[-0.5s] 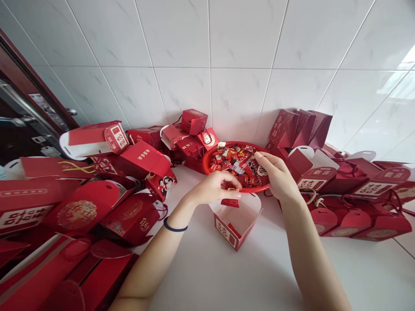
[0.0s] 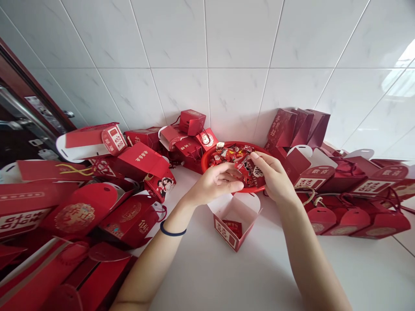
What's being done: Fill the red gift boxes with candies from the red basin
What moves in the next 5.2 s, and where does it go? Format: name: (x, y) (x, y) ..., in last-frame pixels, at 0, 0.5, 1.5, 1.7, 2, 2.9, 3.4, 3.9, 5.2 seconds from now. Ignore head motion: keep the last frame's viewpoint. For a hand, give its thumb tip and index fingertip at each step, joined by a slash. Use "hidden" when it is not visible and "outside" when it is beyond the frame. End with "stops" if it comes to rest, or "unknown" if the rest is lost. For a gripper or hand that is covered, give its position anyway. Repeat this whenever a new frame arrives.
dark red wrapped candy: (245, 162) (253, 169) (234, 221) (234, 221) hidden hidden hidden hidden hidden
red candy packet with black and white lettering: hidden (220, 166) (240, 183) (239, 197) (233, 227) (231, 227) hidden hidden (232, 233)
left hand: (244, 184)/(245, 171) (219, 159)/(220, 163) (235, 180)/(236, 170) (226, 205)/(225, 197) (216, 219)/(221, 201) (218, 230)/(221, 216) (220, 231)/(221, 216) (222, 233)/(225, 213) (222, 232)/(224, 213)
right hand: (250, 152)/(243, 161) (249, 164)/(245, 167) (241, 183)/(230, 167) (242, 194)/(229, 189) (239, 209)/(225, 205) (240, 233)/(227, 237) (244, 232)/(234, 240) unknown

